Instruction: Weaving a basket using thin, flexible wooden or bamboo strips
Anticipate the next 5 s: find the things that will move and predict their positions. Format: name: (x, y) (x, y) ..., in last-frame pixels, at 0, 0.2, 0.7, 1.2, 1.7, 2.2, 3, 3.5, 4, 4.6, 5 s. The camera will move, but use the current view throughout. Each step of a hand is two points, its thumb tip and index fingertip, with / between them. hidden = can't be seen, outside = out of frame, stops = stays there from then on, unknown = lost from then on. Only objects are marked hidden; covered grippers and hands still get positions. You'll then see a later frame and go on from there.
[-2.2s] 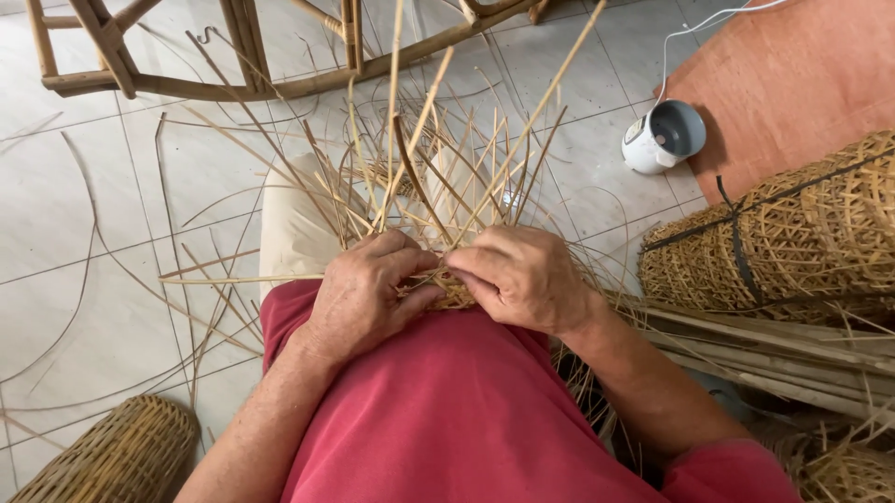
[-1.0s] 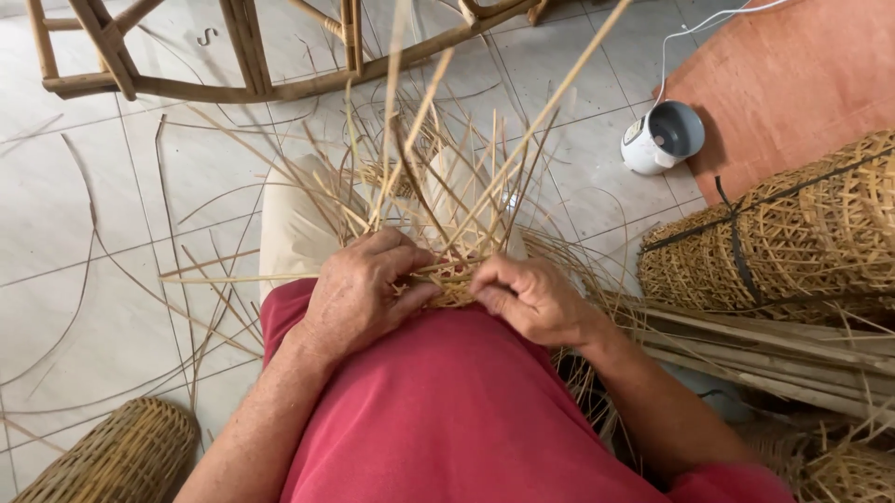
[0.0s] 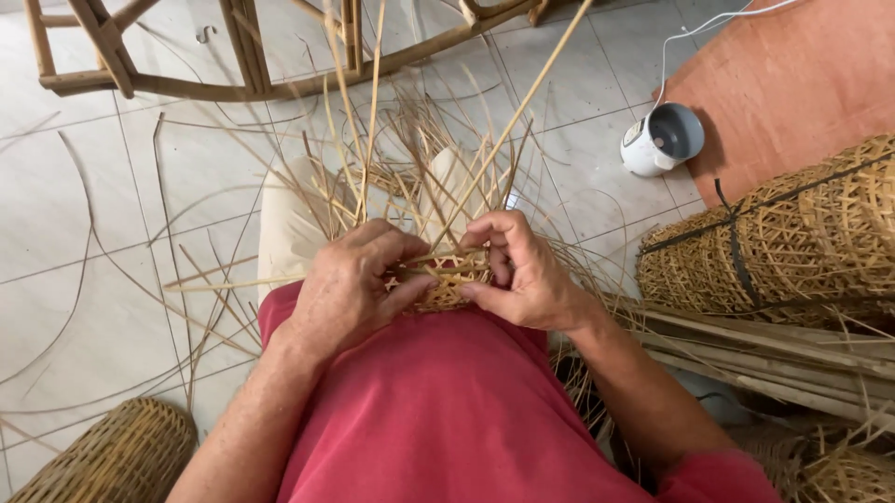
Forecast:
left hand: (431, 280)/(421, 257) (434, 287)/(423, 260) (431, 282)/(422, 257) (429, 280)/(426, 255) (433, 283)/(430, 271) (435, 284)/(440, 264) (438, 286)/(427, 231) (433, 293)/(436, 232) (386, 318)/(382, 303) (378, 286)/(378, 255) (417, 272)/(460, 246)
right hand: (461, 290)/(472, 228) (494, 238)/(473, 217) (479, 238)/(475, 202) (465, 250)/(440, 226) (457, 266)/(431, 247) (475, 255)/(449, 254) (457, 264)/(443, 257) (444, 268)/(443, 275) (459, 261)/(452, 273) (460, 254)/(442, 259) (457, 257)/(443, 263)

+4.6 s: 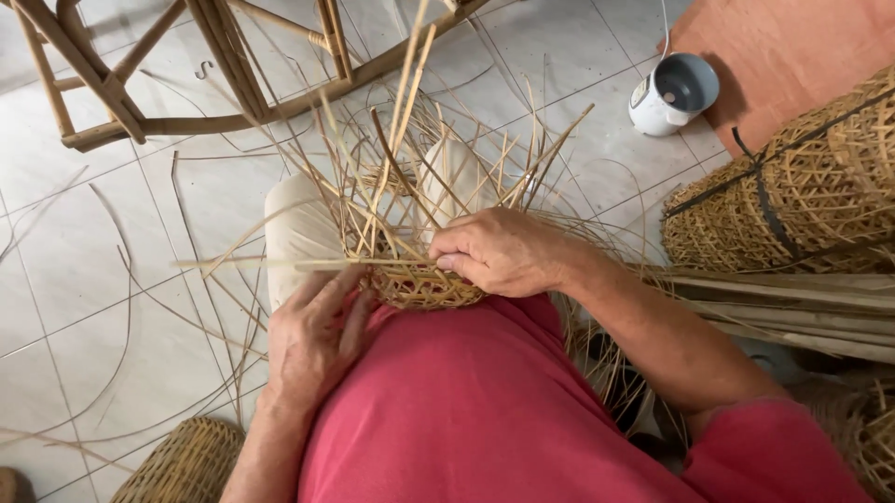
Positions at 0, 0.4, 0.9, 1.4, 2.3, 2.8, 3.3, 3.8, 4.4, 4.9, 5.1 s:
left hand: (373, 293)/(367, 263) (402, 275)/(439, 245) (385, 257)/(379, 260) (293, 274)/(268, 247) (388, 316)/(365, 314) (364, 262)/(373, 238) (377, 328)/(380, 311) (406, 291)/(408, 247) (408, 274)/(393, 275) (418, 276)/(412, 273) (426, 277)/(410, 276)
right hand: (449, 252)/(433, 258) (446, 255)/(434, 263) (440, 266)/(432, 271) (441, 266)/(451, 278) (440, 258)/(422, 262) (438, 262)/(426, 263) (449, 266)/(435, 274) (460, 278)/(451, 282) (448, 264)/(449, 276) (463, 261)/(443, 275) (466, 260)/(443, 269)

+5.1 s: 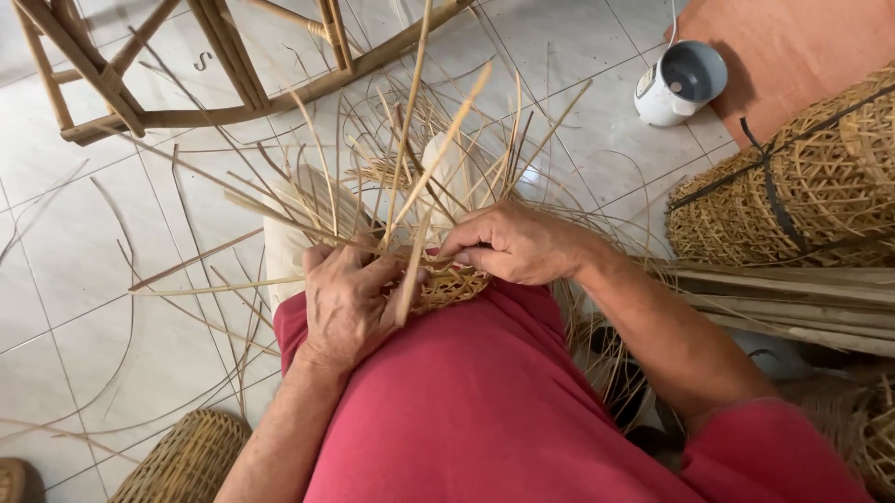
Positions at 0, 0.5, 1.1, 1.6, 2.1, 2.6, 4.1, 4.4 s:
left hand: (424, 272)/(408, 271) (409, 260)/(406, 268) (413, 260)/(405, 273) (414, 259)/(406, 268) (416, 268)/(411, 262) (413, 268)/(413, 260) (419, 278)/(422, 275) (415, 269)/(418, 250)
right hand: (465, 254)/(441, 264) (500, 238)/(452, 206) (466, 261)/(466, 255) (465, 251)/(456, 245) (485, 238)/(489, 224) (437, 263)/(428, 247) (441, 247)/(437, 249) (440, 247)/(430, 253)

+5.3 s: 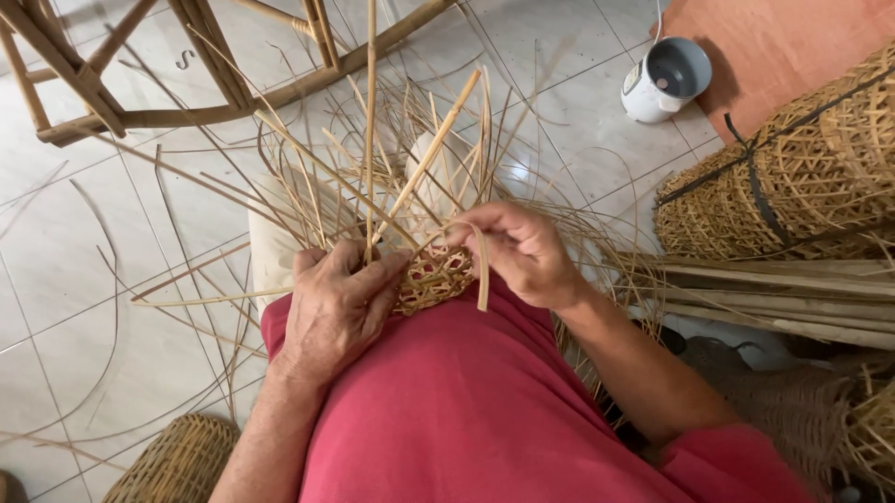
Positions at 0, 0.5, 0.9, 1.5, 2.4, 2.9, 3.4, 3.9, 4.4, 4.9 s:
partly woven bamboo basket: (425, 264) (421, 267) (418, 267) (432, 265) (443, 261) (446, 258) (422, 211) (419, 219) (426, 222) (434, 252)
left hand: (398, 275)/(408, 260) (399, 270)/(404, 257) (400, 267)/(409, 259) (414, 267)/(422, 255) (435, 296)/(433, 262) (436, 297)/(433, 257) (439, 321)/(442, 312) (440, 329)/(462, 319) (443, 317)/(458, 318) (409, 289)/(412, 252)
right hand: (475, 240)/(453, 226) (443, 288)/(440, 245) (442, 288)/(449, 257) (464, 271)/(451, 248) (469, 270)/(458, 242) (474, 285)/(475, 232) (541, 224)/(528, 200) (551, 250)/(506, 184) (509, 271)/(500, 205) (513, 270)/(531, 216)

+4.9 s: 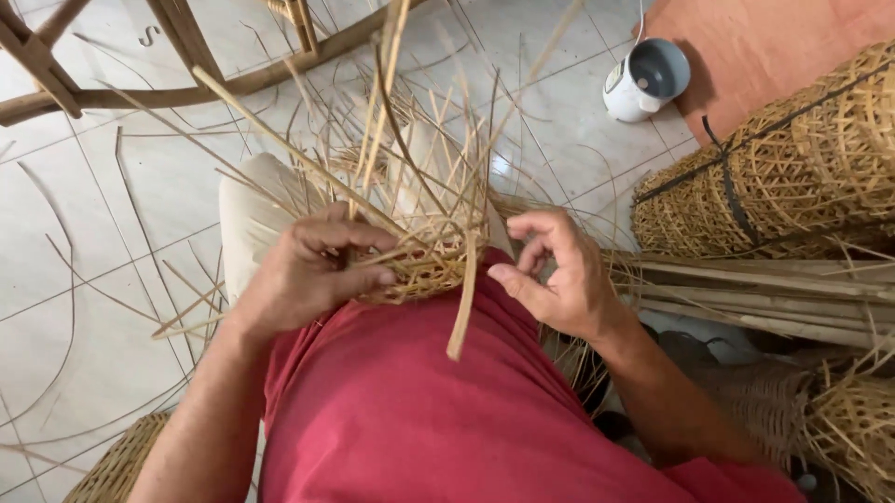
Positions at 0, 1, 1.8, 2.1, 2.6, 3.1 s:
left hand: (391, 289)/(395, 251) (389, 280)/(391, 248) (387, 252)/(401, 247) (390, 256)/(399, 253) stops
right hand: (495, 270)/(513, 218) (447, 270)/(449, 235) (451, 261)/(436, 251) (434, 262)/(419, 249) (433, 255)/(418, 253) (435, 255)/(419, 231)

